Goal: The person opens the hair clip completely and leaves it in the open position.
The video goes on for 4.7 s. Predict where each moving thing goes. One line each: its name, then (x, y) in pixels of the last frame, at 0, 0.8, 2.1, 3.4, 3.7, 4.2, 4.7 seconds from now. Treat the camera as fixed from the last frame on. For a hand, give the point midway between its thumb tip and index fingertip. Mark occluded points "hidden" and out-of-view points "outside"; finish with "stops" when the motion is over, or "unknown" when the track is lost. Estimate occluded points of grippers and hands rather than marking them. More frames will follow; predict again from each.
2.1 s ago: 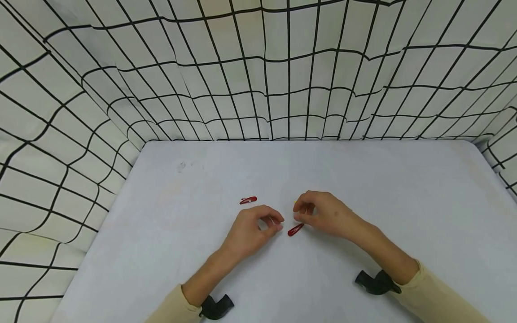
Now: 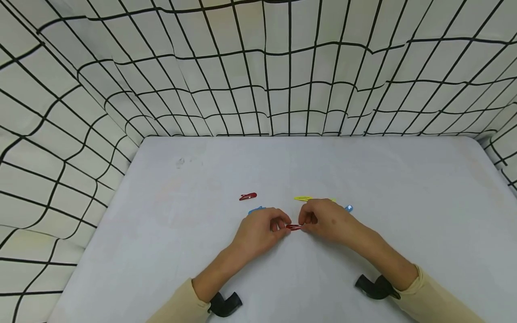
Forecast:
red snap hair clip: (294, 227) (294, 227) (291, 217) (289, 208) stops
left hand: (279, 227) (279, 226) (273, 218) (276, 212) (274, 209) stops
right hand: (293, 227) (293, 228) (286, 218) (285, 204) (285, 202) stops

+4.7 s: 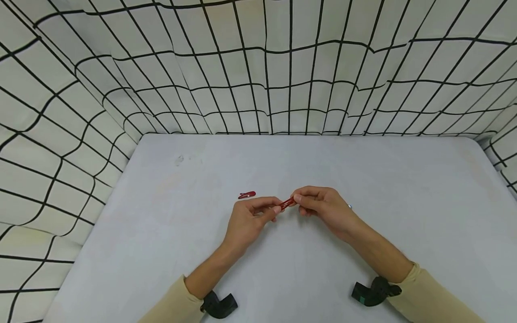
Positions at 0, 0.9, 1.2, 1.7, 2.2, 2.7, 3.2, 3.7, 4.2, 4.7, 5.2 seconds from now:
red snap hair clip: (287, 204) (283, 204) (283, 205) (282, 207) (280, 210) (278, 214) (275, 215) (274, 219) (274, 224) (275, 227) (275, 228)
left hand: (272, 207) (270, 207) (269, 207) (268, 210) (269, 214) (266, 217) (263, 218) (260, 223) (261, 228) stops
right hand: (283, 198) (281, 199) (277, 204) (276, 208) (275, 211) (273, 214) (270, 215) (270, 219) (270, 224) stops

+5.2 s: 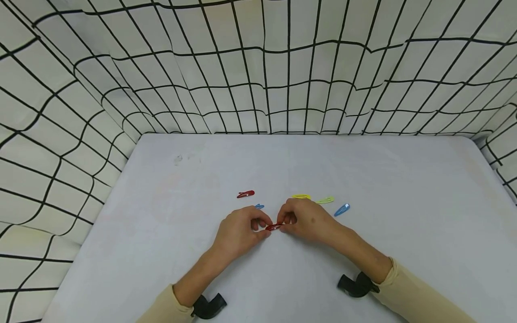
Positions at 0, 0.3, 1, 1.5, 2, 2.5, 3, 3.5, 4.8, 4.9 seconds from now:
left hand: (260, 229) (260, 229) (260, 220) (264, 208) (272, 203) (279, 196) (283, 197) (283, 198) (283, 192) (283, 191)
right hand: (270, 227) (271, 227) (276, 216) (287, 206) (297, 196) (304, 192) (299, 196) (297, 198) (296, 194) (296, 192)

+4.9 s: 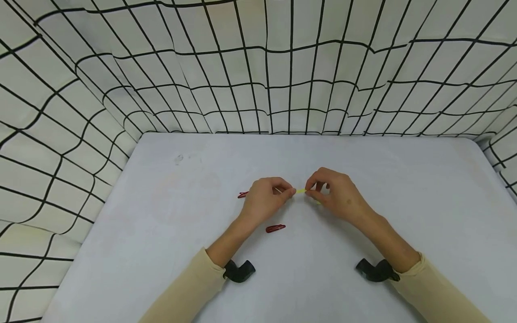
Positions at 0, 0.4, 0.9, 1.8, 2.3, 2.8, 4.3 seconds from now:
right hand: (297, 193) (295, 190) (294, 185) (295, 180) stops

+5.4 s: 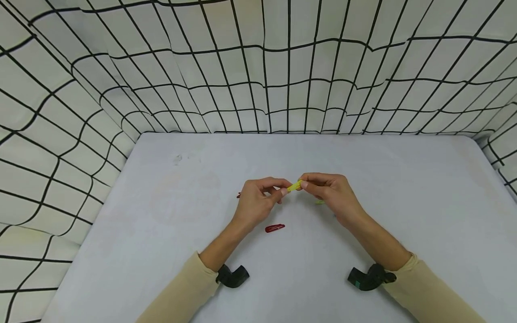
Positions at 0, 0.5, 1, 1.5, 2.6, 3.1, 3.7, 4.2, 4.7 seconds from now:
left hand: (279, 189) (279, 188) (277, 186) (278, 184) (280, 180) (281, 179) (278, 180) (278, 182) (277, 186)

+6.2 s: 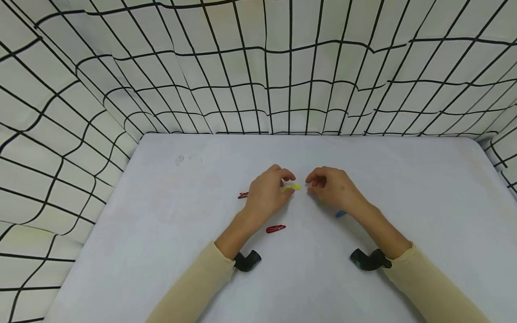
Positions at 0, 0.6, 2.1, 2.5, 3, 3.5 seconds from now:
left hand: (283, 186) (294, 192) (305, 205) stops
right hand: (299, 187) (309, 189) (318, 201) stops

